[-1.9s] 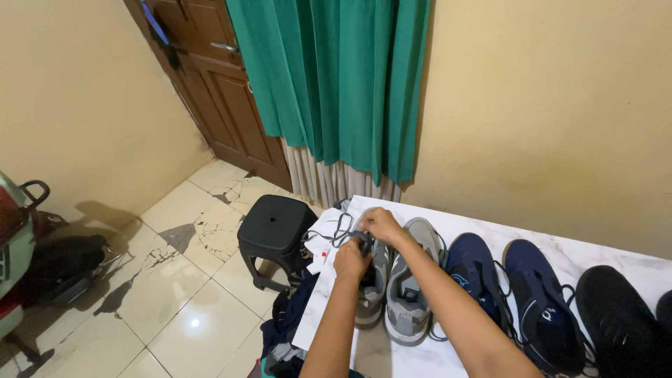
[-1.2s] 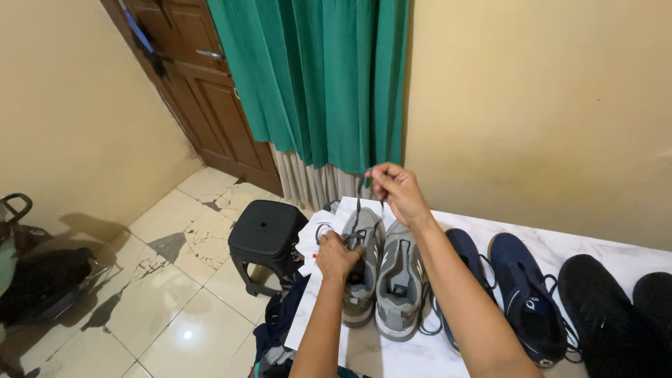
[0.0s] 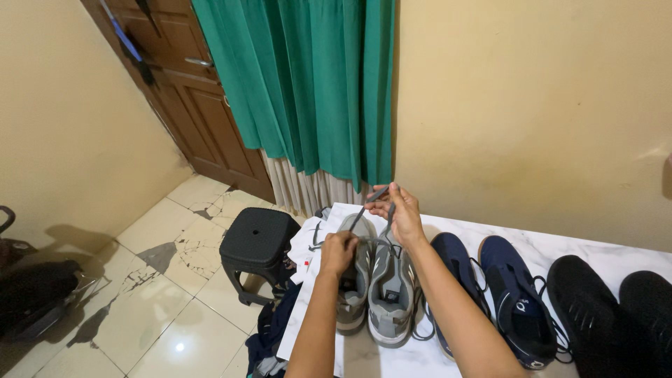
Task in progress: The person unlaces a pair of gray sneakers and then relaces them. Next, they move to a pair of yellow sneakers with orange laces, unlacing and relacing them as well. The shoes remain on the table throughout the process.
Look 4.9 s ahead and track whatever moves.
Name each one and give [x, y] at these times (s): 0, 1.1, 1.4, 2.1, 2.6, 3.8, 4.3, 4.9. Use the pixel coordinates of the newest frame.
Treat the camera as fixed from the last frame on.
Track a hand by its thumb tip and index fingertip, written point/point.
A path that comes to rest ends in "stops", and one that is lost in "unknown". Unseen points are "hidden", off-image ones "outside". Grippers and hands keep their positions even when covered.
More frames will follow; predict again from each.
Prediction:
gray shoelace: [369, 202] [349, 207] [342, 217] [369, 199] [360, 227] [377, 219] [366, 225] [359, 244]
left hand: [354, 242]/[355, 237] [357, 210]/[352, 203] [359, 232]/[329, 216] [364, 252]/[339, 231] [363, 260]/[330, 238] [373, 245]/[364, 229] [360, 227]/[360, 222] [365, 258]/[359, 240]
right hand: [393, 188]/[378, 191] [354, 232]/[358, 231] [351, 236]/[355, 234] [369, 186]/[366, 189] [358, 246]/[359, 240] [381, 201]/[377, 203] [374, 246]/[376, 226] [370, 244]/[369, 241]

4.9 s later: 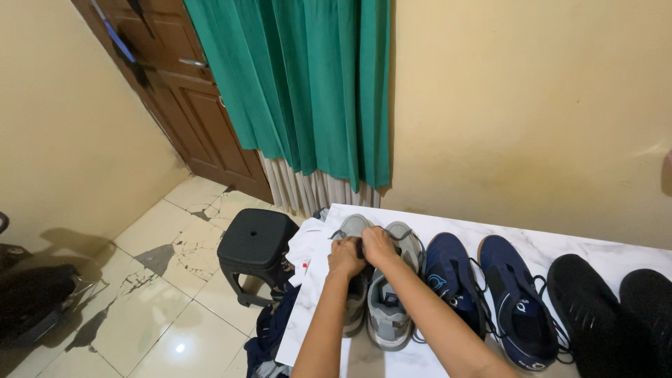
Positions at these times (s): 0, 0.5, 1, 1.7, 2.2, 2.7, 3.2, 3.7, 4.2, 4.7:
gray sneaker: [354, 279] [352, 276] [356, 279] [362, 292] [362, 292] [362, 292] [362, 292] [356, 274] [349, 278] [350, 283]
gray sneaker: [393, 289] [393, 289] [393, 289] [393, 289] [393, 289] [393, 289] [393, 289] [399, 289] [398, 285] [409, 286]
gray shoelace: [359, 246] [375, 224] [369, 229] [400, 212] [402, 196] [386, 220] [375, 231] [379, 272] [388, 277] [388, 277]
left hand: [365, 259]/[359, 241] [361, 259]/[363, 234] [360, 224]/[363, 224] [378, 211]/[385, 222] [346, 205]/[357, 211] [361, 219]/[367, 219] [381, 243]/[368, 244] [374, 267]/[356, 258] [363, 263]/[351, 256] [388, 262]/[372, 251]
right hand: [371, 245]/[370, 242] [378, 210]/[377, 211] [383, 233]/[380, 228] [408, 218]/[407, 214] [446, 204]/[444, 214] [406, 220]/[402, 230] [377, 235]/[369, 238] [382, 274]/[399, 254] [403, 285]/[399, 253] [422, 270]/[415, 256]

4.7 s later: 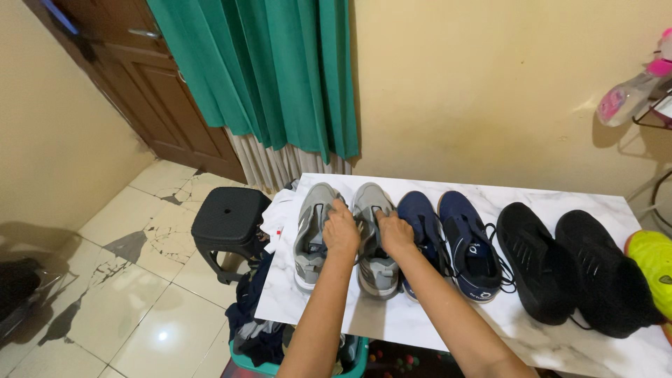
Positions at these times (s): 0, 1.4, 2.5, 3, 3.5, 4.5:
gray shoelace: [358, 233] [351, 235] [346, 257] stops
navy sneaker: [423, 235] [423, 235] [426, 249] [438, 249] [443, 249] [452, 248]
left hand: [355, 220]/[339, 211] [341, 250]/[337, 223] [414, 252]/[415, 238] [422, 256]/[419, 248] [420, 255]/[421, 248] [435, 242]/[430, 222]
right hand: [387, 225]/[379, 213] [351, 208]/[358, 205] [433, 240]/[427, 222] [440, 241]/[432, 225] [445, 244]/[433, 226] [495, 248]/[502, 225]

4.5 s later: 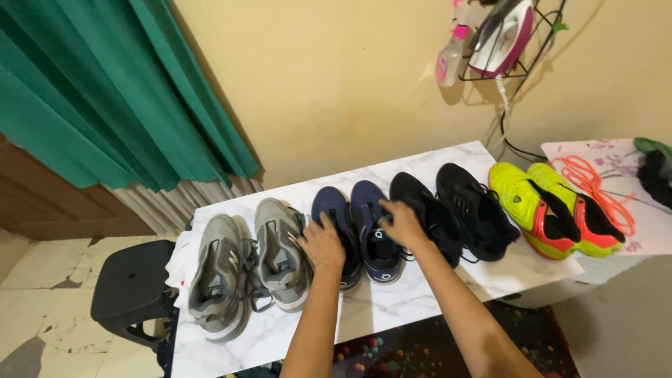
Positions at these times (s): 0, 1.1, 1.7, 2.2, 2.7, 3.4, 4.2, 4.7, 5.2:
navy sneaker: [336, 233] [360, 234] stops
neon yellow sneaker: [530, 210] [530, 210] [530, 210] [534, 208] [530, 210] [547, 210] [594, 202] stops
neon yellow sneaker: [575, 210] [575, 210] [575, 210] [575, 210] [567, 210] [573, 212] [607, 204] [624, 195] [632, 204]
orange shoelaces: [593, 191] [593, 191] [593, 191] [593, 191] [593, 191] [593, 191] outside outside outside
left hand: [331, 232]/[322, 215] [430, 235]/[416, 210] [449, 228]/[437, 201] [529, 217]/[525, 196] [534, 229]/[530, 197] [537, 220]/[536, 195] [582, 203]/[575, 191] [592, 191]/[584, 180] [571, 181]/[567, 186]
right hand: [380, 220]/[379, 198] [478, 195]/[473, 178] [482, 203]/[471, 191] [539, 208]/[548, 191] [552, 202]/[548, 188] [570, 211]/[566, 197] [591, 205]/[597, 197] [591, 185]/[588, 177] [600, 169]/[595, 168]

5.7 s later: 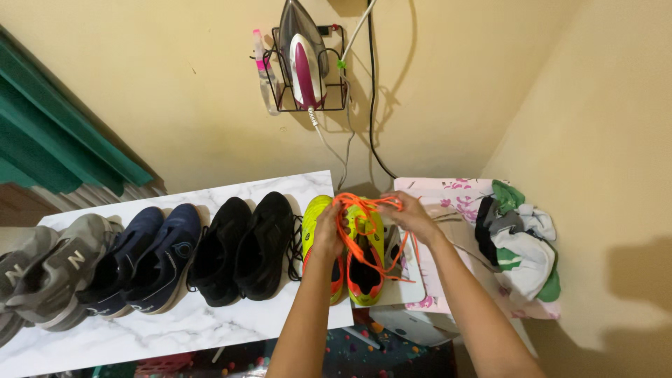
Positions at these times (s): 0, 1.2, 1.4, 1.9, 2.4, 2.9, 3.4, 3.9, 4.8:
orange shoelaces: [368, 223] [380, 227] [395, 226] [416, 222] [426, 256] [423, 255] [415, 255] [417, 253] [423, 241]
left hand: [338, 202]/[342, 204] [356, 199]/[373, 203] [376, 194]/[389, 199] [392, 205]/[392, 213] [417, 250]/[402, 233] [398, 214]/[401, 217] [353, 210]/[354, 211] [359, 221]/[365, 211] [350, 217]/[343, 204]
right hand: [382, 211]/[384, 202] [392, 213]/[389, 203] [413, 199]/[400, 206] [449, 180]/[451, 187] [442, 191]/[432, 182] [408, 192]/[407, 176] [400, 242]/[405, 209] [430, 231]/[427, 224] [367, 219]/[362, 213]

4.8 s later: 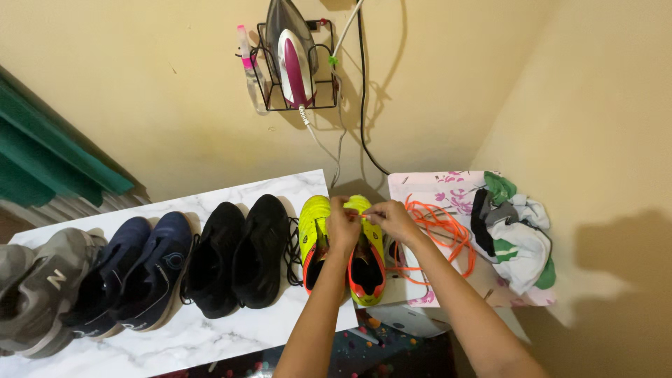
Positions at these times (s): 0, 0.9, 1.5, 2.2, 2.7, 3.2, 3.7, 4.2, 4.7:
left hand: [356, 218]/[347, 205] [365, 243]/[362, 232] [370, 245]/[368, 227] [367, 244]/[369, 228] [363, 237]/[363, 228] [361, 233]/[362, 229] [363, 224]/[363, 226] [359, 224]/[357, 226] [358, 225]/[356, 226]
right hand: [373, 218]/[367, 213] [377, 220]/[377, 219] [381, 220]/[380, 220] [372, 221]/[375, 218] [372, 224]/[373, 222] stops

